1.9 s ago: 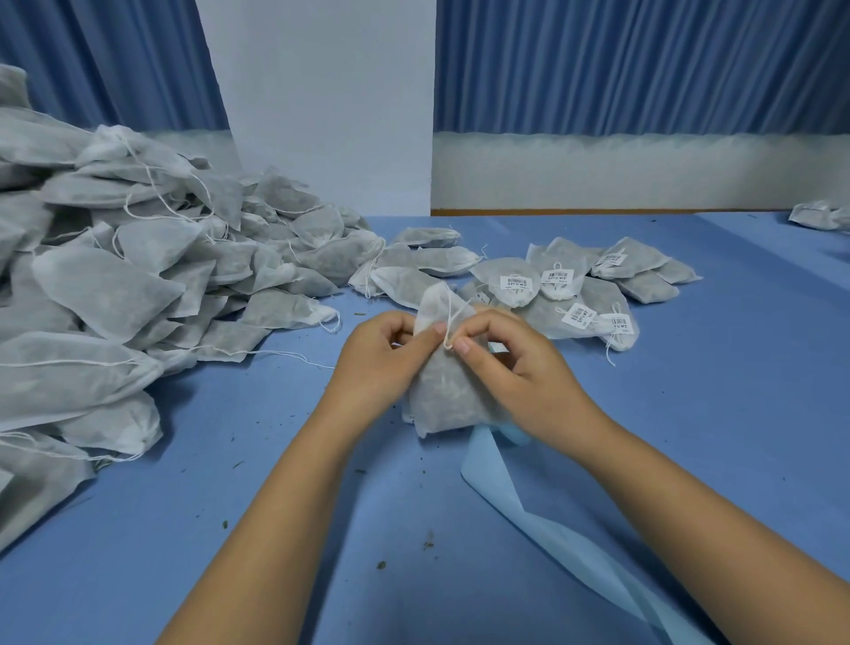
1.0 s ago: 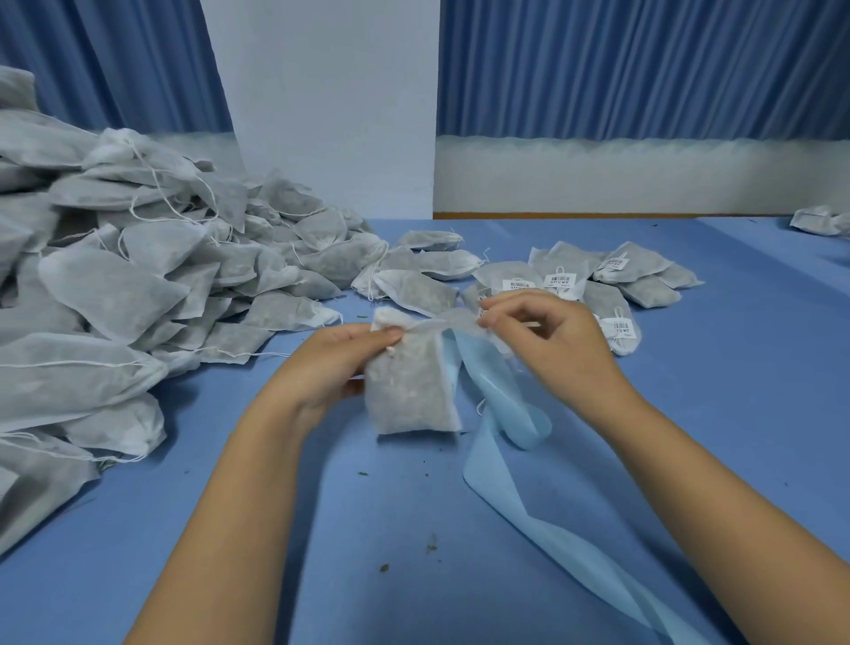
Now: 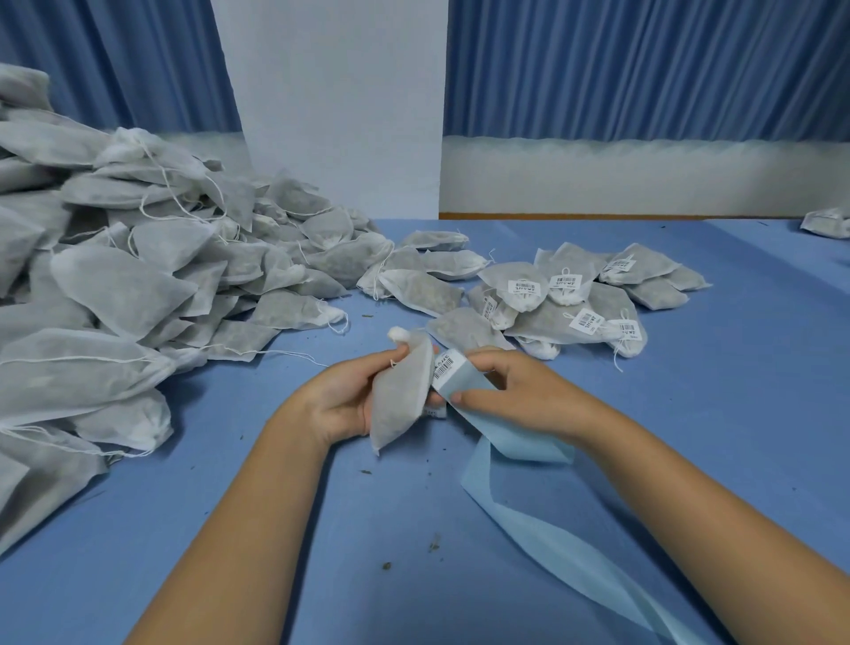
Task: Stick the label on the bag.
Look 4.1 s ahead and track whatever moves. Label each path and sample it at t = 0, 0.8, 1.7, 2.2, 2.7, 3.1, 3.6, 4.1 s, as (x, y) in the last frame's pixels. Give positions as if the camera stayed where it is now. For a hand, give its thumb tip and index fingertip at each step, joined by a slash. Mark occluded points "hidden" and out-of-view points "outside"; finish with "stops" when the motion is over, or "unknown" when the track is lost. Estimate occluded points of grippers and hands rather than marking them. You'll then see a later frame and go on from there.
white drawstring sachet: (400, 392) (390, 363) (411, 377) (413, 377) (411, 376) (418, 378) (443, 403) (446, 392)
label roll with blue backing strip: (507, 432) (484, 446) (484, 447) (485, 445) (483, 446) (497, 448) (521, 433) (521, 433)
white barcode label: (446, 366) (428, 346) (453, 362) (453, 358) (452, 362) (497, 308) (490, 300) (488, 291)
left hand: (413, 350)/(442, 359) (383, 313)/(414, 309) (418, 329)/(447, 328) (422, 329)/(449, 331) (423, 335)/(449, 332) (409, 330)/(425, 333) (463, 356)/(453, 378) (394, 335)/(389, 328)
right hand: (451, 396)/(437, 383) (437, 409)/(463, 451) (464, 363)/(459, 340) (468, 359)/(463, 343) (469, 362)/(462, 351) (502, 330)/(505, 324) (465, 327)/(481, 287) (479, 323)/(491, 289)

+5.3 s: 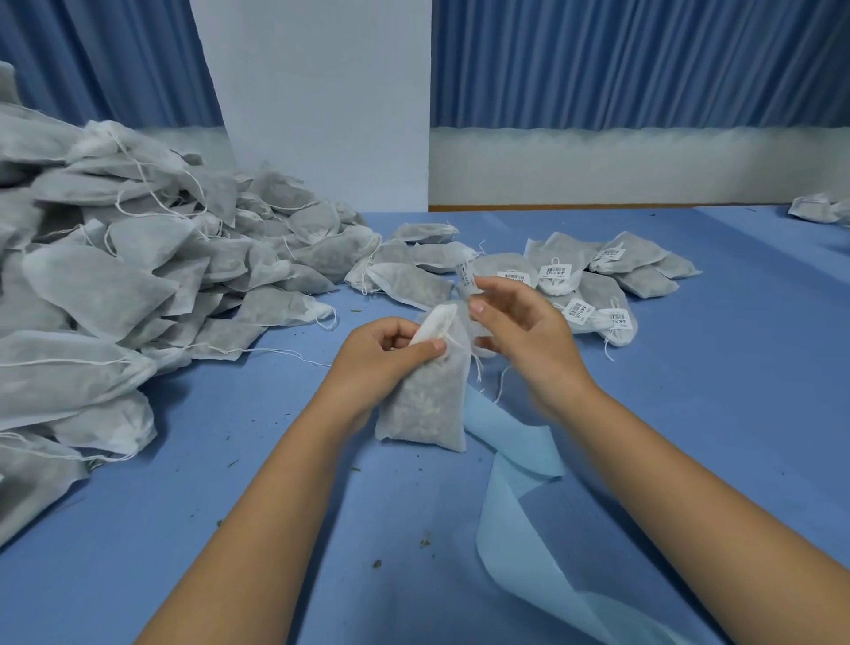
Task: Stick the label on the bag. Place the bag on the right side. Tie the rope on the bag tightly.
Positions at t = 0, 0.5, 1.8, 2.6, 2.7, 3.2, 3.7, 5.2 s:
white drawstring sachet: (428, 386) (433, 396) (436, 353) (463, 299) (449, 290) (467, 294) stops
white drawstring sachet: (283, 307) (283, 307) (283, 307) (283, 307) (283, 307) (283, 307) (301, 289) (363, 389)
white barcode label: (467, 277) (447, 336) (420, 301) (455, 288) (458, 286) (475, 280) stops
left hand: (445, 346)/(434, 345) (451, 352)/(441, 343) (391, 287)/(425, 309) (314, 341)/(328, 333) (311, 342)/(326, 333) (298, 346)/(315, 329) (275, 293)/(279, 265) (412, 326)/(420, 337)
right hand: (470, 304)/(472, 281) (457, 330)/(459, 334) (439, 326)/(453, 291) (466, 298)/(461, 285) (449, 290)/(439, 281) (325, 321)/(344, 310) (315, 267)/(313, 275) (460, 299)/(466, 309)

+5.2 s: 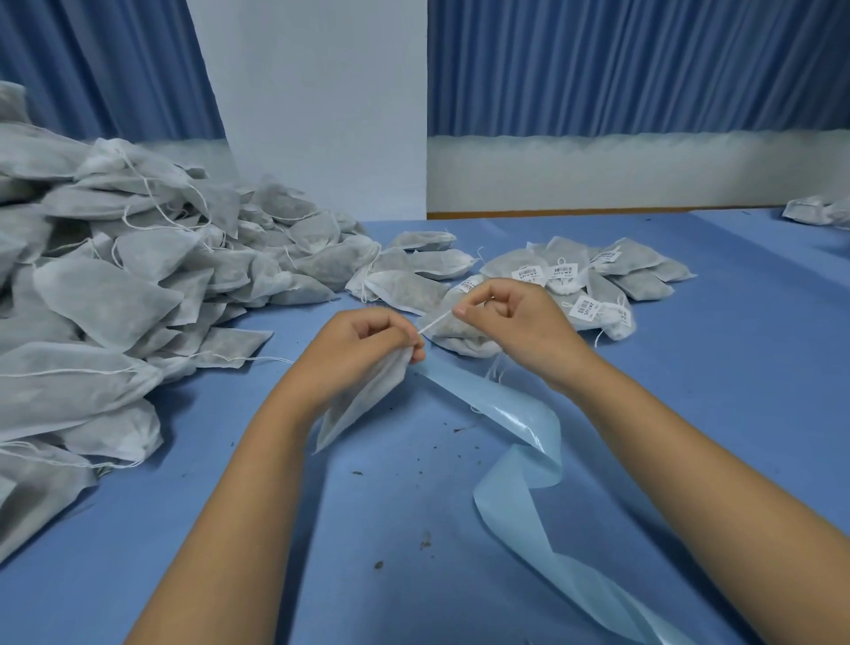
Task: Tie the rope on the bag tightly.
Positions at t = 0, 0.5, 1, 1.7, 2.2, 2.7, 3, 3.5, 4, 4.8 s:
white drawstring sachet: (364, 395) (394, 399) (391, 409) (389, 410) (388, 412) (386, 418) (386, 417) (393, 411) (394, 411) (394, 421)
left hand: (411, 333)/(418, 343) (427, 322)/(440, 322) (446, 347)/(451, 362) (440, 344)/(450, 353) (435, 342)/(446, 351) (432, 352)/(438, 361) (430, 347)/(441, 355) (438, 341)/(456, 340) (433, 334)/(445, 339) (454, 343)/(464, 360)
right hand: (457, 306)/(463, 315) (444, 350)/(446, 351) (446, 338)/(441, 326) (451, 355)/(449, 360) (442, 352)/(471, 339) (446, 356)/(441, 365) (446, 348)/(443, 361) (452, 347)/(449, 343) (453, 335)/(451, 337) (482, 307)/(476, 321)

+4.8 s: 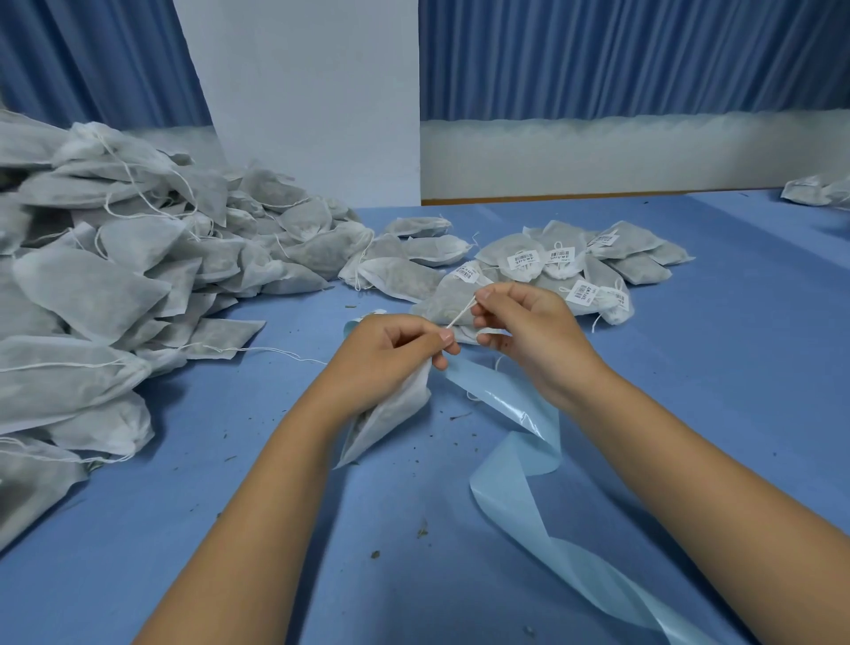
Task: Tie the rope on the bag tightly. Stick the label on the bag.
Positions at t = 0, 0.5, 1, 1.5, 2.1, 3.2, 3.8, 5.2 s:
white drawstring sachet: (389, 410) (402, 400) (413, 361) (418, 357) (421, 353) (326, 368) (359, 365) (403, 395)
label roll with blue backing strip: (526, 410) (526, 410) (526, 410) (526, 410) (526, 410) (465, 398) (471, 420) (531, 421)
white barcode label: hidden hidden hidden hidden hidden hidden (403, 336) (442, 271)
left hand: (449, 330)/(459, 347) (418, 327)/(442, 345) (401, 282)/(398, 293) (421, 292)/(410, 296) (406, 291)/(411, 303) (344, 320)/(356, 324) (387, 319)/(398, 324) (419, 337)/(436, 326)
right hand: (478, 292)/(471, 306) (491, 275)/(481, 286) (420, 339)/(417, 341) (430, 328)/(424, 331) (427, 339)/(425, 343) (375, 334)/(413, 330) (407, 344)/(418, 305) (426, 323)/(440, 276)

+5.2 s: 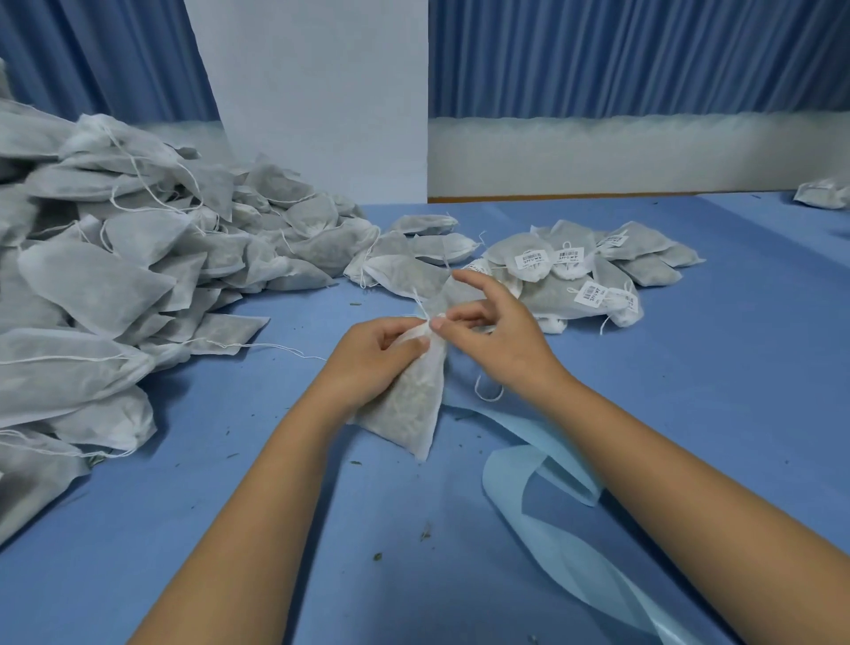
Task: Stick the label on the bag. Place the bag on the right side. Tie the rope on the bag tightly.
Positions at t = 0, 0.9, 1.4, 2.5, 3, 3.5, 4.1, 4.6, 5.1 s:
white drawstring sachet: (408, 395) (428, 388) (410, 367) (444, 372) (438, 321) (457, 292) (438, 285) (456, 281) (456, 281)
white drawstring sachet: (165, 354) (165, 354) (165, 354) (165, 354) (165, 354) (165, 354) (165, 354) (186, 350) (239, 377)
white barcode label: (449, 270) (451, 271) (452, 287) (437, 328) (421, 270) (454, 266) (455, 260) stops
left hand: (425, 336)/(442, 325) (443, 348)/(436, 347) (405, 328)/(403, 339) (430, 311)/(446, 323) (383, 278)/(409, 305) (303, 340)/(306, 335) (299, 339)/(298, 340) (351, 303)/(363, 300) (350, 314)/(356, 315)
right hand: (432, 322)/(447, 275) (441, 310)/(455, 276) (466, 285)/(467, 291) (440, 320)/(434, 328) (448, 300)/(458, 295) (449, 284)/(455, 284) (425, 275)/(425, 270) (360, 314)/(355, 309) (449, 250)/(445, 261)

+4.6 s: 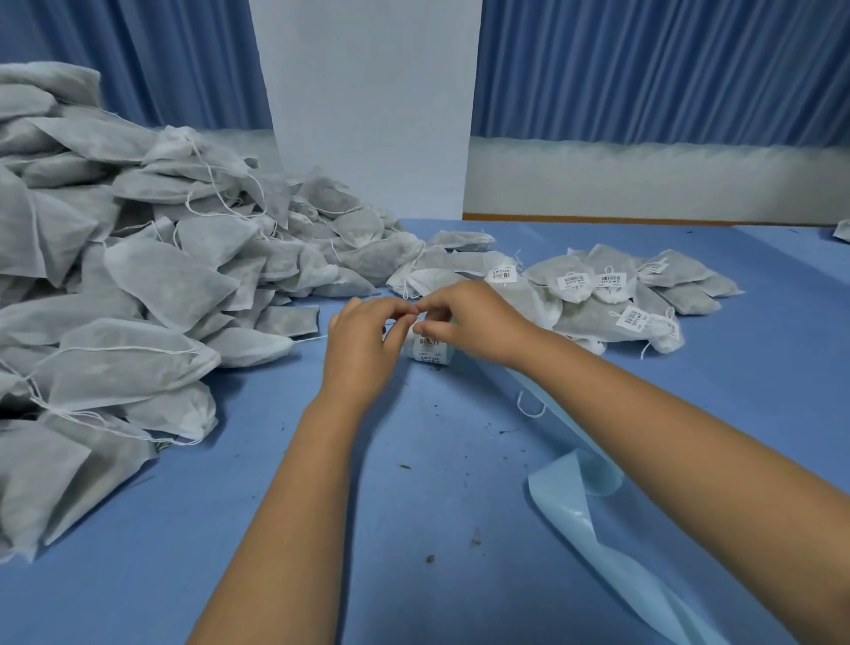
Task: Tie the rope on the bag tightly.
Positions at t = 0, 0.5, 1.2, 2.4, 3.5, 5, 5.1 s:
white drawstring sachet: (247, 348) (295, 377) (411, 373) (421, 402) (421, 407) stops
left hand: (405, 314)/(415, 312) (402, 324)/(407, 326) (406, 286)/(414, 288) (476, 347)/(479, 354) (472, 348)/(479, 356) (475, 371)/(479, 371) (476, 369)/(482, 369)
right hand: (413, 324)/(408, 320) (503, 269)/(500, 279) (527, 337)/(525, 343) (498, 331)/(491, 302) (476, 357)/(497, 347) (489, 365)/(485, 370) (488, 363)/(487, 373)

